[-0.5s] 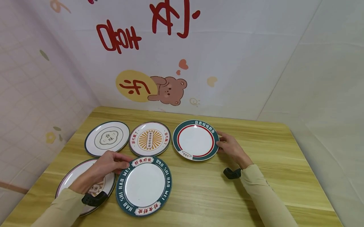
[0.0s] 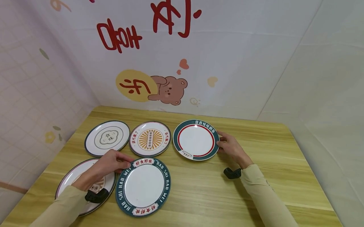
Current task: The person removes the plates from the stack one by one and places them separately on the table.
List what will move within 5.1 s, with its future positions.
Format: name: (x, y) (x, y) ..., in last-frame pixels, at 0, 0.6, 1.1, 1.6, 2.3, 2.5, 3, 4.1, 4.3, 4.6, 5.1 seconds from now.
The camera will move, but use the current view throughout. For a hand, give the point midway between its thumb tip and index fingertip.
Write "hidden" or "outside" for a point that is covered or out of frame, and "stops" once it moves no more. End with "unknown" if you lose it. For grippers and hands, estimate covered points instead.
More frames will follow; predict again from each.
white plate with teal rim and red ring: (196, 140) (196, 140) (196, 140) (196, 140) (196, 140) (197, 140) (197, 140) (207, 136) (212, 136) (217, 137) (227, 139)
left hand: (132, 165) (131, 162) (149, 146) (166, 138) (173, 135) (174, 135) (175, 136) (179, 136) (181, 138) stops
right hand: (217, 137) (217, 137) (220, 137) (220, 138) (220, 138) (220, 138) (219, 140) (231, 140) (235, 140) (241, 141) (251, 143)

